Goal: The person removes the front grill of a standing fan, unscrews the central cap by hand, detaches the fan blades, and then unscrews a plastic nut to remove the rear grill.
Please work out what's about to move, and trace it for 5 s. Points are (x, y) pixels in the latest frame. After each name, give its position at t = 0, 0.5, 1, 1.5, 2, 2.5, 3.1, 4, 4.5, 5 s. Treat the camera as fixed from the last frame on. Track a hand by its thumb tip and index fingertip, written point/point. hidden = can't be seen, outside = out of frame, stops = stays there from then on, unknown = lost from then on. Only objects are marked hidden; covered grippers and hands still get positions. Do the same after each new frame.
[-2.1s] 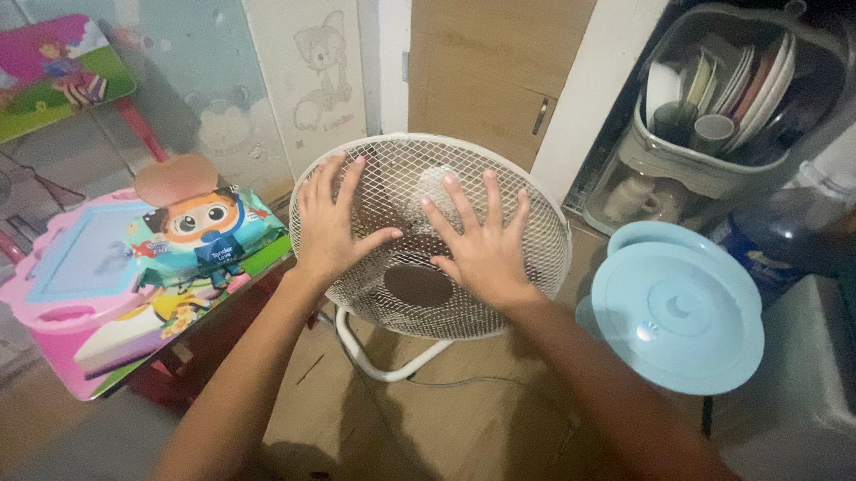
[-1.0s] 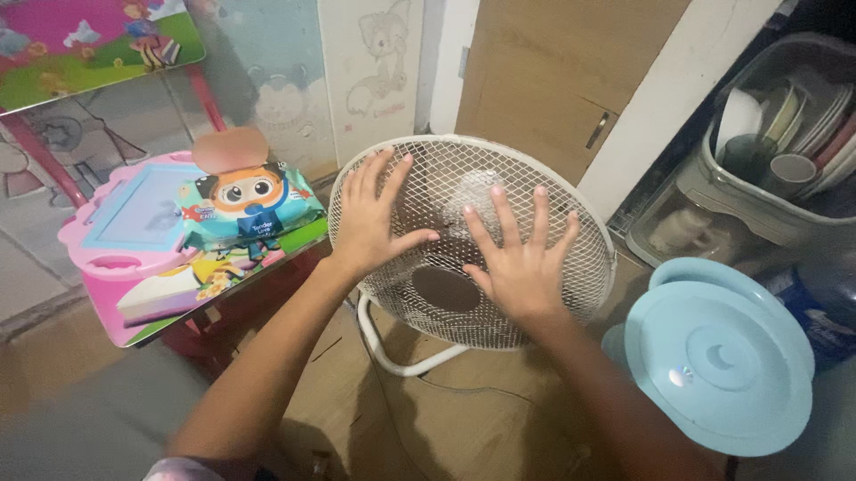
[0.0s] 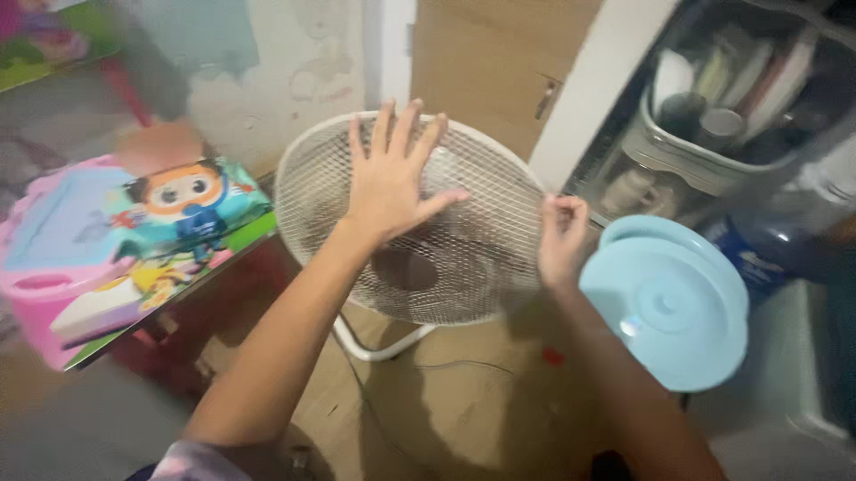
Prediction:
white mesh front grill with brown center disc: (412, 224) (414, 225) (409, 228) (412, 225) (413, 226) (418, 218) (450, 215) (454, 221) stops
left hand: (467, 197)/(438, 115) (476, 202)/(448, 128) (468, 205)/(441, 132) (470, 203)/(441, 132) (473, 206)/(443, 131) (316, 174)/(276, 150) (367, 249)/(302, 205) (305, 253)/(304, 238) (302, 251)/(304, 238) (294, 241)/(300, 230)
right hand: (550, 203)/(554, 206) (558, 212)/(556, 215) (553, 212)/(553, 212) (559, 213)/(554, 210) (567, 215)/(559, 206) (425, 189)/(454, 140) (425, 183)/(449, 121) (415, 177)/(460, 119) (422, 179)/(465, 124) (426, 182)/(466, 125)

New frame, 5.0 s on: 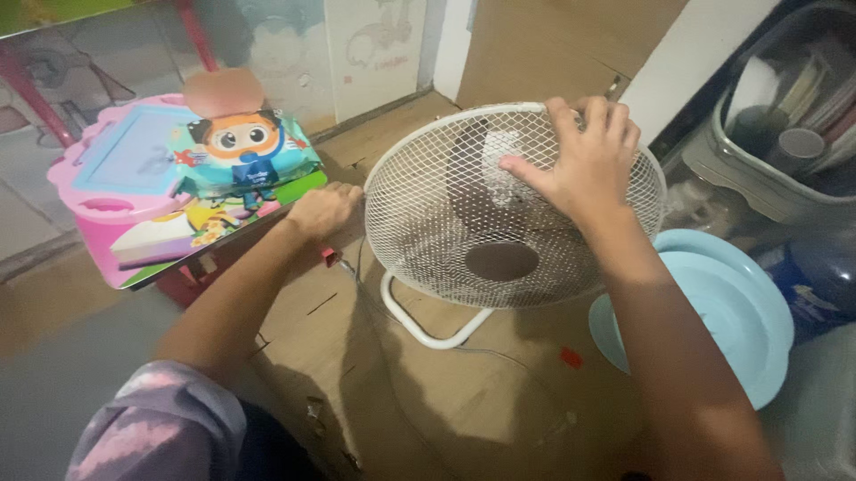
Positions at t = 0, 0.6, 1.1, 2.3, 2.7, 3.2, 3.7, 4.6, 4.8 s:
white mesh front grill with brown center disc: (511, 211) (514, 216) (514, 213) (515, 217) (510, 208) (509, 209) (508, 198) (486, 148) (481, 138)
white standing fan with rear grill: (503, 190) (504, 191) (503, 189) (505, 193) (500, 186) (499, 182) (501, 183) (483, 153) (477, 144)
left hand: (346, 206)/(352, 196) (365, 218)/(368, 224) (359, 176)/(355, 211) (373, 190)/(354, 211) (348, 191)/(372, 205) (372, 258)/(400, 249) (403, 268)/(404, 268) (375, 198)/(401, 209) (372, 192)/(394, 210)
right hand: (501, 164)/(553, 108) (501, 171)/(556, 114) (501, 167)/(557, 109) (503, 171)/(557, 112) (566, 132)/(591, 103) (581, 260)/(613, 254) (574, 294)/(534, 283) (544, 256)/(541, 260) (531, 244)/(546, 254)

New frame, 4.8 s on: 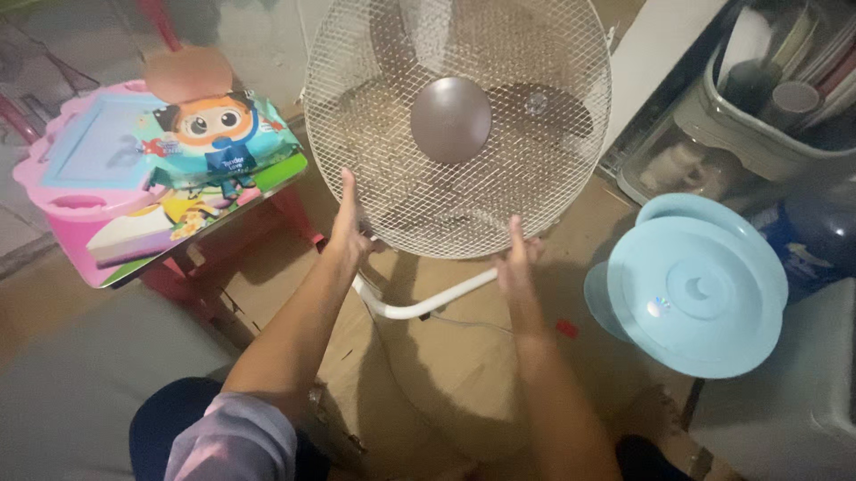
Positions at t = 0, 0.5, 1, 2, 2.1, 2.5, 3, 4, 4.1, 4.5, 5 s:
white mesh front grill with brown center disc: (456, 107) (449, 102) (447, 109) (399, 108) (399, 110) (401, 110) (400, 112) (395, 105) (399, 104) (427, 110) (454, 111)
white standing fan with rear grill: (452, 114) (445, 109) (451, 115) (427, 115) (427, 117) (428, 118) (428, 120) (423, 110) (424, 110) (439, 120) (454, 124)
left hand: (342, 172)/(370, 190) (368, 189)/(372, 197) (390, 194)/(323, 168) (415, 238)/(443, 208) (414, 234)/(444, 208) (420, 236)/(445, 210) (417, 245)/(444, 210) (417, 239)/(441, 203) (438, 253)/(433, 200) (392, 224)/(352, 237) (399, 255)/(398, 254)
right hand: (513, 219)/(531, 228) (504, 215)/(513, 204) (490, 221)/(521, 211) (495, 193)/(489, 188) (507, 191)/(496, 190) (512, 185)/(497, 202) (519, 205)/(516, 189) (470, 131)/(527, 99) (474, 133)/(532, 103) (516, 148)/(569, 127) (554, 162)/(599, 145)

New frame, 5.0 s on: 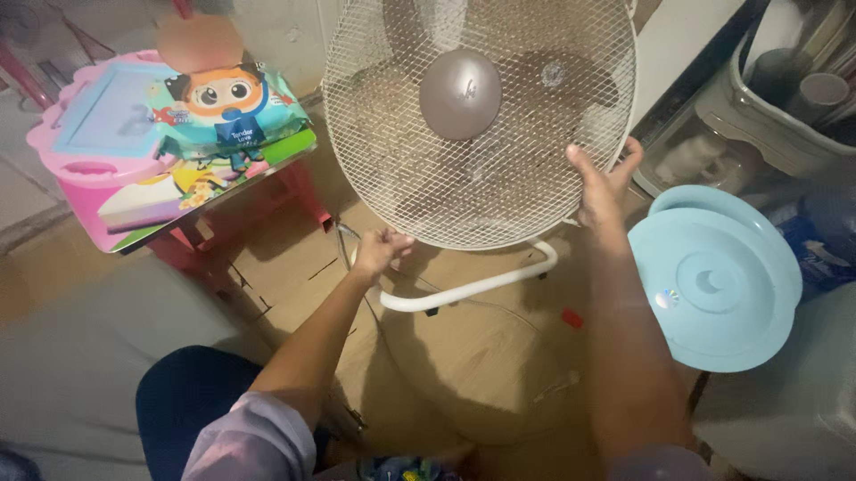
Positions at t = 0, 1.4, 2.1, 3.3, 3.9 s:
white mesh front grill with brown center disc: (475, 94) (490, 119) (489, 123) (488, 183) (487, 185)
white standing fan with rear grill: (473, 107) (483, 126) (485, 120) (491, 161) (492, 161)
left hand: (410, 239)/(409, 237) (320, 135)/(375, 135) (303, 153)/(350, 145) (337, 185)/(339, 178) (356, 180)/(333, 170)
right hand: (574, 151)/(621, 135) (597, 190)/(633, 168) (666, 205)/(635, 179) (688, 172)/(684, 170) (686, 156)/(682, 166)

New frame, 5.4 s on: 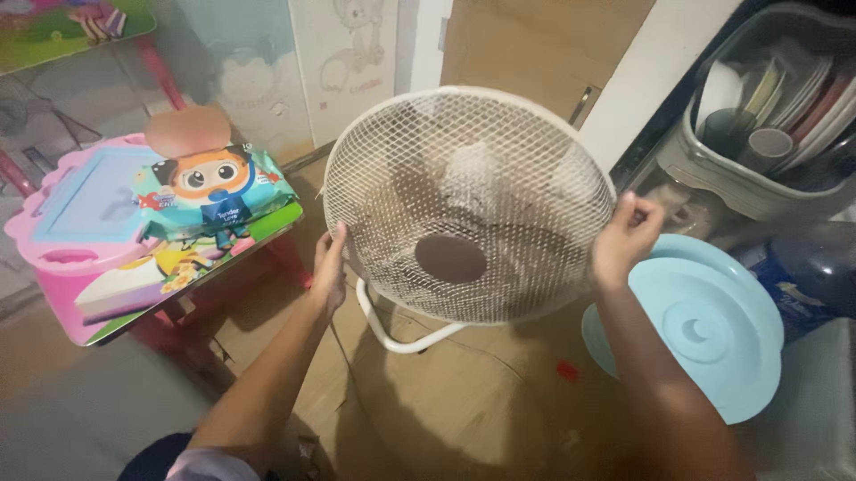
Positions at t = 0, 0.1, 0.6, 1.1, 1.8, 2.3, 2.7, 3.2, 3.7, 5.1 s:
white mesh front grill with brown center disc: (465, 212) (466, 215) (466, 223) (457, 238) (436, 334) (428, 364) (423, 371) stops
left hand: (341, 228)/(333, 232) (342, 224)/(335, 230) (325, 204)/(343, 201) (337, 201)/(330, 197) (318, 285)/(341, 291) (323, 374)/(318, 365) (321, 388)/(324, 405) (344, 321)/(329, 305) (421, 214)/(422, 223) (411, 293)/(424, 298)
right hand: (629, 198)/(629, 206) (629, 198)/(632, 205) (626, 214)/(628, 218) (607, 239)/(611, 243) (600, 297)/(582, 309) (538, 353)/(539, 365) (512, 376)/(525, 389) (462, 279)/(451, 291) (473, 237)/(439, 246) (448, 256)/(438, 236)

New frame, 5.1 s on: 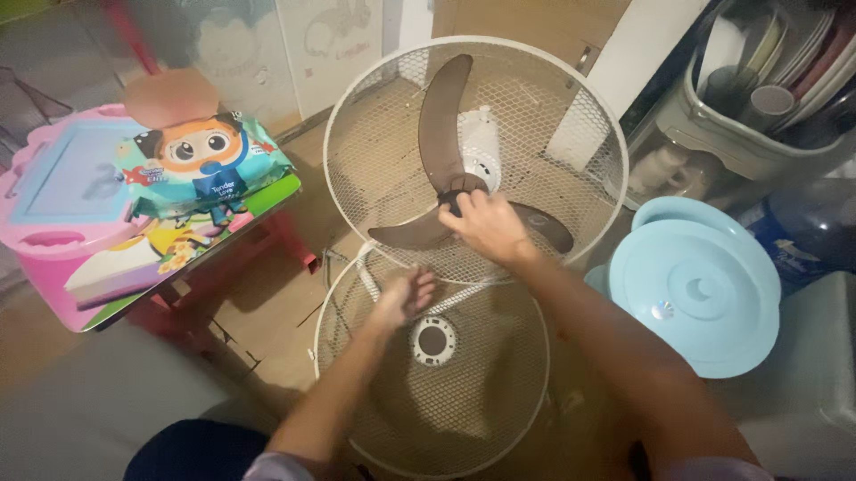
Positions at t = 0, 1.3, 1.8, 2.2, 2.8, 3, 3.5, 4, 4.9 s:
left hand: (414, 267)/(427, 271) (396, 157)/(396, 160) (390, 157)/(393, 162) (391, 158)/(393, 161) (398, 149)/(397, 154) (412, 138)/(410, 144) (453, 128)/(447, 130) (360, 215)/(358, 218) (454, 126)/(436, 107)
right hand: (456, 229)/(446, 208) (461, 219)/(467, 207) (489, 225)/(492, 226) (481, 207)/(466, 233) (477, 193)/(452, 225) (464, 197)/(450, 224) (470, 205)/(449, 232) (479, 204)/(476, 232) (469, 213)/(447, 229)

